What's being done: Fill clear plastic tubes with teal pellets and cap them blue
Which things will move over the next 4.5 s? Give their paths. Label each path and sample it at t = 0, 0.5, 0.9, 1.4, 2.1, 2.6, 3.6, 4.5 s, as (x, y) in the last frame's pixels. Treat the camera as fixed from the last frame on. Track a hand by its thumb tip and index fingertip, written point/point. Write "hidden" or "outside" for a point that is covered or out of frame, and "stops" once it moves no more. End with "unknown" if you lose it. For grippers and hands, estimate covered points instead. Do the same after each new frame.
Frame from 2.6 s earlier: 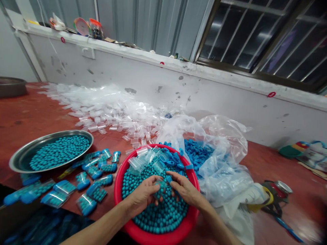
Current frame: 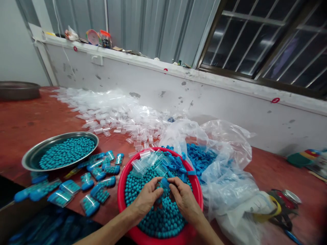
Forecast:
clear plastic tube with teal pellets: (162, 191) (158, 192) (160, 193) (160, 195) (130, 184) (110, 176) stops
blue tube cap: (165, 182) (162, 184) (162, 185) (161, 189) hidden hidden hidden hidden
left hand: (167, 188)/(167, 180) (164, 187)/(164, 182) (164, 190)/(164, 180) (166, 193)/(167, 188) (129, 174)/(133, 165) (152, 202)/(154, 201) (163, 188)/(159, 186) (160, 190)/(157, 191)
right hand: (170, 184)/(165, 184) (170, 193)/(165, 187) (162, 199)/(162, 178) (151, 213)/(159, 184) (161, 175)/(160, 169) (165, 196)/(159, 190) (170, 176)/(167, 169) (169, 189)/(161, 186)

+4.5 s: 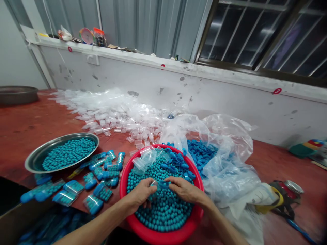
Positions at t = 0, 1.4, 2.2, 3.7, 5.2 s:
clear plastic tube with teal pellets: (154, 189) (157, 192) (156, 194) (158, 190) (102, 193)
blue tube cap: (166, 184) (161, 183) (160, 184) (159, 181) hidden
left hand: (161, 186)/(158, 188) (164, 184)/(165, 182) (163, 185)/(164, 183) (163, 185)/(164, 181) (157, 199)/(154, 196)
right hand: (169, 185)/(162, 183) (170, 188)/(162, 184) (167, 189)/(162, 195) (153, 206)/(158, 176) (184, 185)/(178, 177)

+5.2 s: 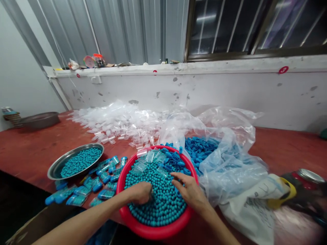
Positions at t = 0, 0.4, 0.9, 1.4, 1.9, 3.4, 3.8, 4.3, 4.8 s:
clear plastic tube with teal pellets: hidden (162, 185) (145, 188) (159, 190) (145, 187) (148, 191) (146, 193) (148, 193) hidden
blue tube cap: hidden hidden hidden hidden hidden (151, 183) (149, 186) (151, 187) (147, 190)
left hand: (151, 198)/(148, 194) (167, 183)/(167, 183) (149, 182)/(151, 187) (169, 184)/(166, 184) (151, 190)/(151, 185) (151, 188)/(155, 182) (150, 186)/(153, 181) (151, 187)/(153, 182) (153, 189)/(155, 187)
right hand: (172, 182)/(168, 175) (181, 179)/(177, 174) (178, 185)/(175, 188) (177, 185)/(176, 189) (161, 177)/(158, 173) (153, 184)/(149, 188) (153, 192)/(149, 196) (148, 195)/(149, 175) (143, 214)/(146, 176)

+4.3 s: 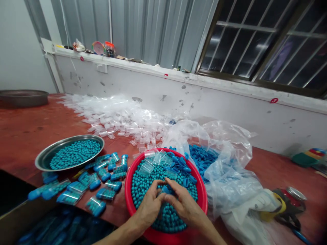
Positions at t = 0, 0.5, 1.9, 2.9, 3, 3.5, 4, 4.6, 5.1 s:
clear plastic tube with teal pellets: (163, 195) hidden (161, 199) (156, 200) (157, 201) (170, 207) (225, 244) (214, 238) (211, 238)
blue tube cap: (166, 189) (162, 192) (163, 188) (158, 189) (159, 189) (170, 194) (229, 238) (217, 234) (218, 233)
left hand: (168, 190)/(167, 184) (170, 192)/(170, 190) (167, 194)/(166, 182) (161, 190)/(159, 182) (162, 191)/(159, 182) (174, 198)/(174, 192) outside/(235, 242) (218, 239)/(221, 239) (216, 239)/(219, 235)
right hand: (165, 197)/(164, 177) (157, 218)/(162, 178) (155, 214)/(162, 181) (152, 221)/(160, 182) (153, 221)/(162, 183) (171, 220)/(170, 190) outside/(236, 227) (256, 222)/outside (226, 206)/(224, 228)

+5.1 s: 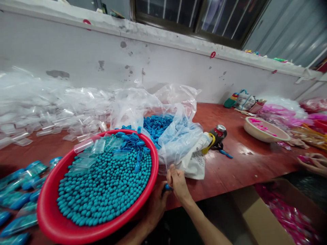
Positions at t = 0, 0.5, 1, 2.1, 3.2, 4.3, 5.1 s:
clear plastic tube with teal pellets: (166, 192) (164, 193) (168, 190) (169, 193) hidden (168, 194) (168, 198)
right hand: (172, 164)/(171, 182) (174, 163)/(175, 181) (188, 156)/(185, 174) (184, 159)/(182, 175) (180, 160)/(179, 179) (183, 161)/(182, 179) (165, 221)/(170, 173)

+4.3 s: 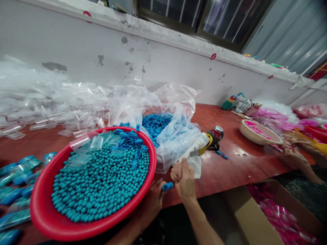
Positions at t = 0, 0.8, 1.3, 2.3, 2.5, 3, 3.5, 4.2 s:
clear plastic tube with teal pellets: (165, 191) (165, 195) (160, 209) (142, 227) (149, 224) (147, 231) (128, 215) (107, 221)
blue tube cap: (168, 186) (166, 182) (163, 199) (148, 209) (158, 214) (152, 219) (131, 201) (109, 209)
left hand: (166, 190)/(170, 187) (168, 191)/(171, 184) (163, 208)/(166, 197) (146, 219)/(146, 205) (154, 223)/(155, 211) (148, 233)/(153, 214) (128, 217)/(131, 188) (112, 211)/(118, 198)
right hand: (181, 159)/(179, 177) (162, 216)/(168, 171) (174, 177)/(171, 172) (193, 200)/(188, 198) (173, 223)/(169, 203) (160, 226)/(156, 211) (128, 238)/(134, 188) (108, 228)/(110, 197)

